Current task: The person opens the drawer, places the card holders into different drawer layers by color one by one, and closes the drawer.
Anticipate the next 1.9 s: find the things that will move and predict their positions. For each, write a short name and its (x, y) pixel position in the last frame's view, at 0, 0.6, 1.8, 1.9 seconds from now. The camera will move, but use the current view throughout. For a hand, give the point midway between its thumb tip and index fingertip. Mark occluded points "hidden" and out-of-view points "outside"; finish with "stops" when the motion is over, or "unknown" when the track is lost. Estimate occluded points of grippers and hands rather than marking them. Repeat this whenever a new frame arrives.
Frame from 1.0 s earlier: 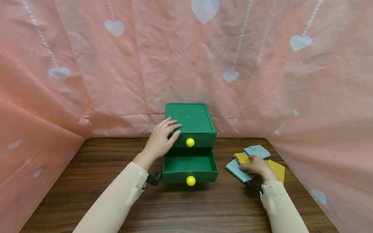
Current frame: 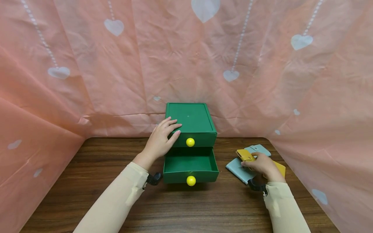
yellow card holder: (246, 155) (247, 149) (240, 137) (238, 137)
right hand: (250, 158) (251, 151) (243, 138) (241, 138)

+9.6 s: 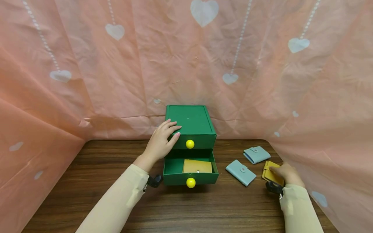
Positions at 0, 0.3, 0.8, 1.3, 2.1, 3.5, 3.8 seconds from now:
yellow card holder: (272, 173) (271, 173) (269, 172) (268, 170) (270, 169) (270, 149) (270, 145)
right hand: (279, 167) (278, 166) (273, 165) (273, 168) (274, 170) (275, 148) (273, 144)

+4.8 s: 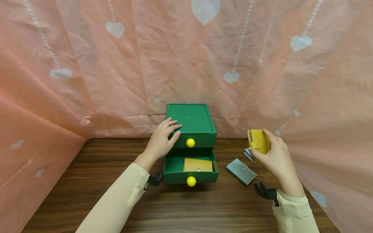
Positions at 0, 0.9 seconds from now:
yellow card holder: (259, 142) (241, 143)
right hand: (261, 138) (242, 139)

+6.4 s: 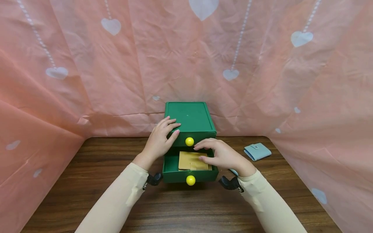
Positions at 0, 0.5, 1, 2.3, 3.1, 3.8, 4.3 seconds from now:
right hand: (200, 154) (202, 155) (203, 157) (198, 170) (196, 179) (195, 183) (195, 182)

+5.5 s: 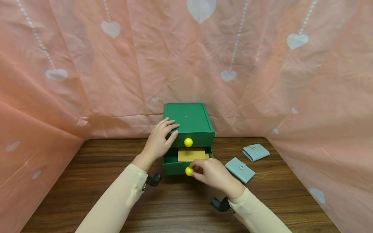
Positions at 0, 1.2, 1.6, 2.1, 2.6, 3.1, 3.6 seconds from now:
green drawer with yellow knob: (188, 164) (187, 156) stops
right hand: (193, 172) (193, 161) (193, 160) (193, 160) (194, 160) (194, 163) (193, 166)

